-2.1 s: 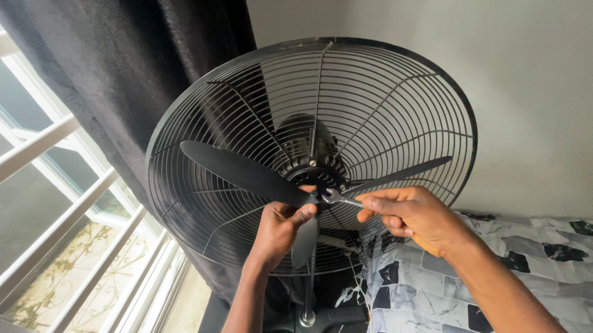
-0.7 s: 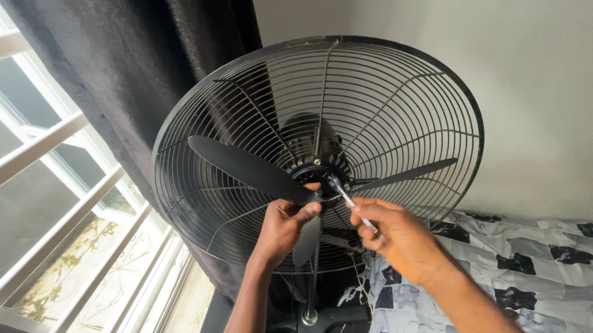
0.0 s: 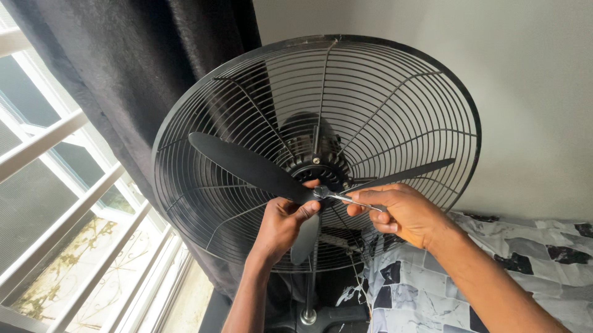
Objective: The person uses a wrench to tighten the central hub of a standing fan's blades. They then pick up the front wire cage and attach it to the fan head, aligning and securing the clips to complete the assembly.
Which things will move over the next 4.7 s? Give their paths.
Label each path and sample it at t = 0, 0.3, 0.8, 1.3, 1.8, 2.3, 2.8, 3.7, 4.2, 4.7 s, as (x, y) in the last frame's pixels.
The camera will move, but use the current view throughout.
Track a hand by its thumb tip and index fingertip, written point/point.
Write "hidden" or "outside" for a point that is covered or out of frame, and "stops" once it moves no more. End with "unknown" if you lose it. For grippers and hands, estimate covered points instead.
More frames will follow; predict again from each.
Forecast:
silver open-ended wrench: (350, 200) (343, 211) (293, 216) (353, 195) (340, 197) (336, 204) (307, 221) (354, 194) (338, 199) (295, 215)
right hand: (359, 195)/(349, 199) (352, 204)/(339, 210) (301, 208)/(289, 215) (360, 198)/(353, 195) (348, 200)/(343, 202) (342, 205)/(343, 213) (317, 208)/(306, 215) (365, 198)/(354, 192) (348, 199)/(343, 197) (300, 204)/(305, 203)

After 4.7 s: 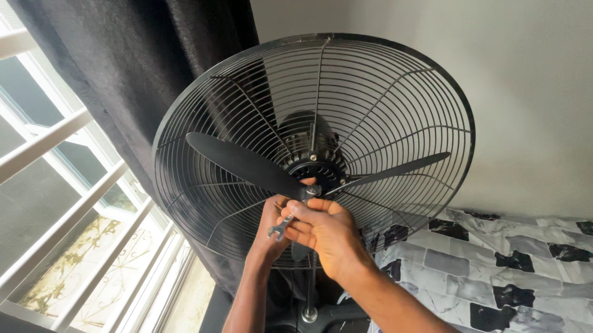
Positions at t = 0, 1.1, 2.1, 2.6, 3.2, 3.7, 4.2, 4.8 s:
silver open-ended wrench: (293, 215) (340, 199) (325, 217) (349, 196) (337, 195) (321, 218) (345, 188) (343, 204)
left hand: (310, 204)/(315, 198) (316, 202)/(317, 186) (309, 202)/(300, 214) (317, 201)/(318, 191) (317, 201)/(318, 194) (314, 202)/(314, 181) (317, 202)/(317, 185) (315, 202)/(315, 187)
right hand: (297, 203)/(303, 202) (347, 198)/(342, 199) (330, 205)/(318, 200) (351, 201)/(346, 190) (347, 206)/(344, 195) (313, 230)/(313, 204) (361, 190)/(350, 178) (356, 207)/(345, 201)

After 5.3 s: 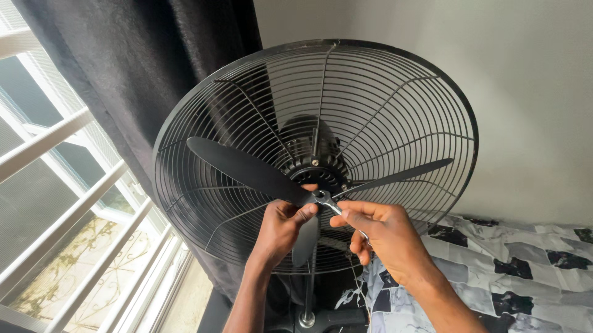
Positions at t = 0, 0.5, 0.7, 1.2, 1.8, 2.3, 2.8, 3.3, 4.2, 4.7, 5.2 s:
silver open-ended wrench: (341, 214) (335, 224) (318, 224) (281, 220) (348, 204) (342, 203) (330, 217) (332, 223) (336, 229) (310, 234) (323, 237)
left hand: (317, 206)/(318, 199) (316, 205)/(317, 188) (313, 204)/(316, 187) (309, 207)/(311, 213) (316, 205)/(318, 189) stops
right hand: (348, 212)/(339, 205) (335, 211)/(330, 207) (316, 210)/(305, 210) (291, 210)/(282, 211) (359, 205)/(349, 203) (353, 202)/(344, 204) (336, 215)/(329, 210) (336, 216)/(326, 210) (335, 209)/(331, 209) (313, 216)/(304, 216) (321, 223)/(311, 220)

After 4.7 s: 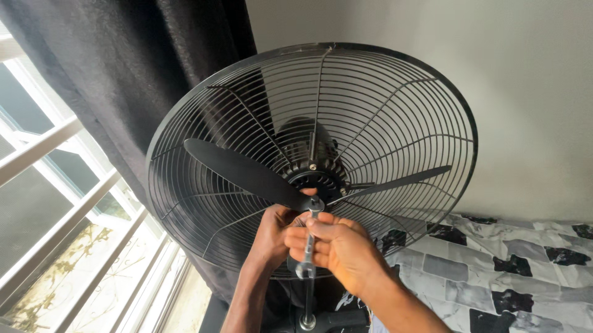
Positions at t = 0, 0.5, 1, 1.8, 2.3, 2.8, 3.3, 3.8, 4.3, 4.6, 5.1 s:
silver open-ended wrench: (310, 240) (324, 243) (361, 224) (350, 224) (317, 238) (287, 245) (354, 205) (347, 214) (349, 219) (336, 235) (323, 234)
right hand: (314, 222)/(305, 222) (322, 229)/(312, 226) (369, 204)/(354, 198) (348, 211)/(339, 210) (323, 215)/(319, 215) (301, 226)/(299, 223) (348, 213)/(347, 201) (343, 205)/(339, 206) (341, 204)/(337, 211) (331, 208)/(330, 216) (328, 207)/(308, 215)

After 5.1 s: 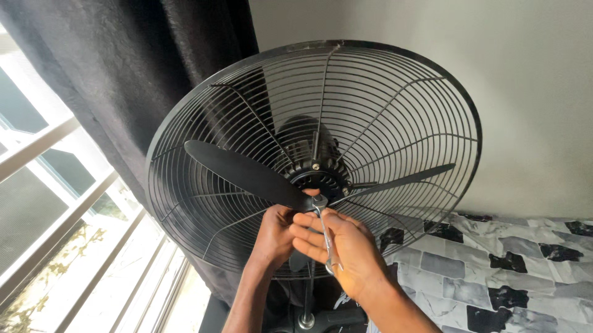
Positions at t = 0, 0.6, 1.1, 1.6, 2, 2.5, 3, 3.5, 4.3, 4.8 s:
silver open-ended wrench: (325, 235) (309, 230) (330, 191) (340, 203) (338, 218) (334, 231) (329, 231) (318, 219) (314, 216) (344, 205)
left hand: (314, 216)/(318, 194) (313, 212)/(318, 194) (315, 212)/(315, 192) (315, 213)/(316, 194) (317, 213)/(316, 193) (315, 213)/(316, 192) (316, 215)/(315, 193) (304, 209)/(312, 189) (306, 215)/(308, 189) (324, 207)/(314, 185)
right hand: (330, 207)/(310, 215) (322, 211)/(307, 218) (338, 204)/(331, 182) (345, 209)/(343, 197) (335, 226)/(338, 211) (328, 217)/(328, 216) (326, 212)/(316, 226) (322, 206)/(318, 223) (318, 203)/(308, 219) (349, 213)/(342, 202)

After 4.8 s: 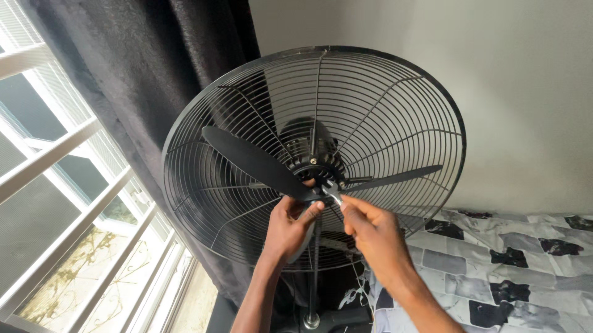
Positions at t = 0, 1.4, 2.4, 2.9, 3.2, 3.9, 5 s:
silver open-ended wrench: (341, 203) (337, 223) (323, 212) (322, 213) (319, 213) (339, 251) outside
black three-blade fan propeller: (316, 193) (316, 197) (314, 200) (315, 201) (314, 200) (316, 209) (316, 209)
left hand: (322, 205)/(312, 185) (323, 211)/(317, 190) (321, 215)/(321, 185) (321, 217)/(319, 192) (320, 217)/(318, 190) (276, 223)/(272, 208) outside
right hand: (346, 210)/(339, 200) (331, 205)/(328, 201) (327, 206)/(332, 220) (327, 208)/(330, 223) (324, 207)/(327, 226) (343, 237)/(311, 252) outside

